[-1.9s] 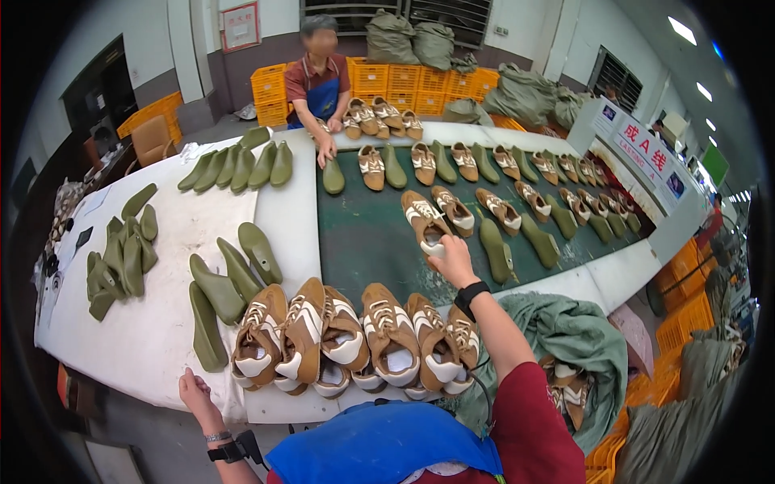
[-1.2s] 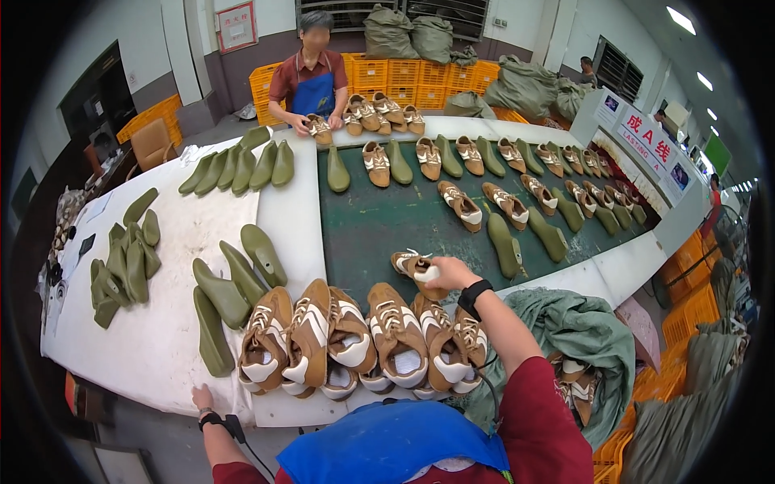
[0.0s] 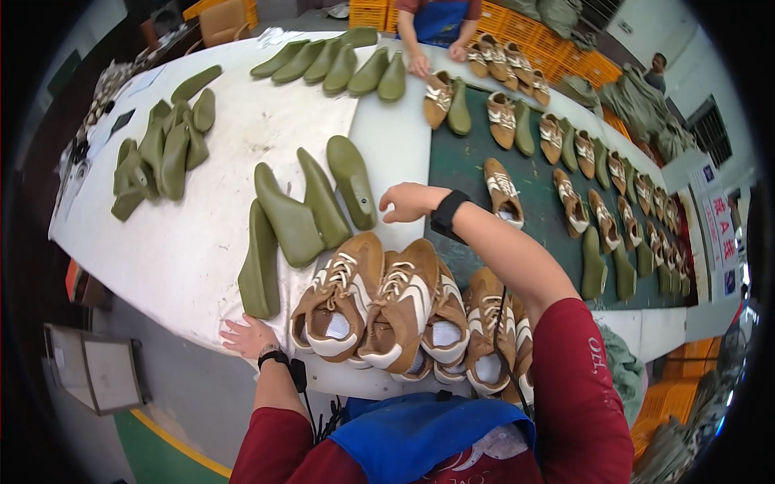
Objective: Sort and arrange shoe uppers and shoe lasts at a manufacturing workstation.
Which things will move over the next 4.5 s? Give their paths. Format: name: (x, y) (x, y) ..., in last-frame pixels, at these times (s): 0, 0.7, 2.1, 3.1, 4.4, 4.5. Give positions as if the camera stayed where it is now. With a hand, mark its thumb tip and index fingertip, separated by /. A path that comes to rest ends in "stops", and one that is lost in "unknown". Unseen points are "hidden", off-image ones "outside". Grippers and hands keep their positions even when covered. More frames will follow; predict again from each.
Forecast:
brown and white shoe upper: (503, 194) (503, 194) (506, 197) (519, 199) (531, 213) (531, 213)
green plastic shoe last: (351, 180) (491, 181) (558, 248) stops
left hand: (244, 316)/(226, 323) (236, 321)/(219, 327) (231, 321)/(214, 327) (232, 320)/(216, 326) (243, 305)/(225, 309) (244, 304)/(226, 306)
right hand: (386, 220)/(385, 207) (509, 185)/(506, 176) (509, 226)/(515, 228) (504, 208)/(508, 190) (552, 406)/(559, 395) (548, 412)/(556, 402)

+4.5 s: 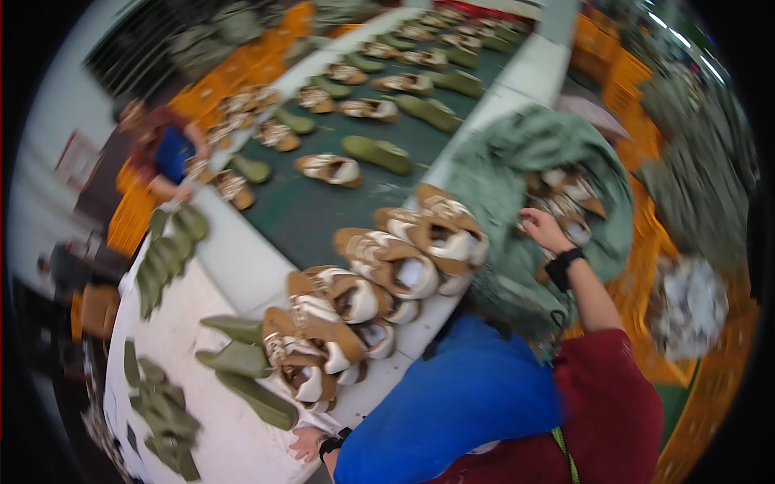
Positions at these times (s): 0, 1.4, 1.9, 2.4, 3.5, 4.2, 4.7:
brown and white shoe upper: hidden (519, 199) (338, 261) (311, 287) (221, 240) (216, 223) (216, 223)
green plastic shoe last: (235, 328) (235, 328) (235, 328) (235, 328) (235, 328) (235, 319) (240, 287)
left hand: (293, 429)/(289, 443) (438, 312)/(436, 291) (297, 301)/(314, 275) (233, 293)/(232, 284) (272, 385)/(258, 380) (253, 309)/(223, 321) (236, 272)/(233, 278)
right hand: (524, 227)/(521, 214) (575, 236)/(549, 220) (402, 345)/(404, 328) (369, 358)/(370, 334) (302, 271)/(282, 273) (473, 217)/(460, 206) (468, 227)/(456, 213)

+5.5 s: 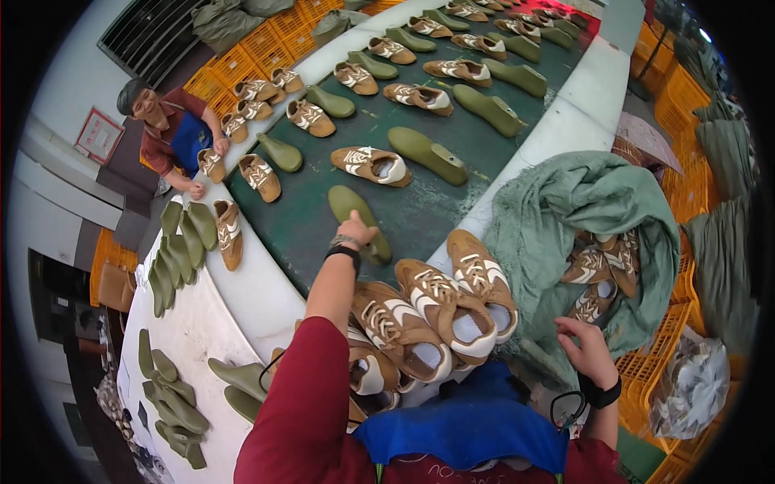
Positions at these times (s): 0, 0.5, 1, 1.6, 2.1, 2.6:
green plastic shoe last: (358, 223) (379, 222) stops
brown and white shoe upper: (590, 264) (590, 264) (583, 270) (591, 278) (472, 327) (451, 346)
left hand: (371, 226)/(357, 211) (370, 247)/(358, 220) (367, 320)/(361, 289) (500, 358)/(516, 319) (438, 356)/(443, 339) (425, 369)/(421, 373)
right hand: (563, 340)/(561, 321) (585, 290)/(585, 296) (561, 273)/(581, 288) (587, 307)/(602, 281) (491, 353)/(510, 313) (475, 367)/(463, 371)

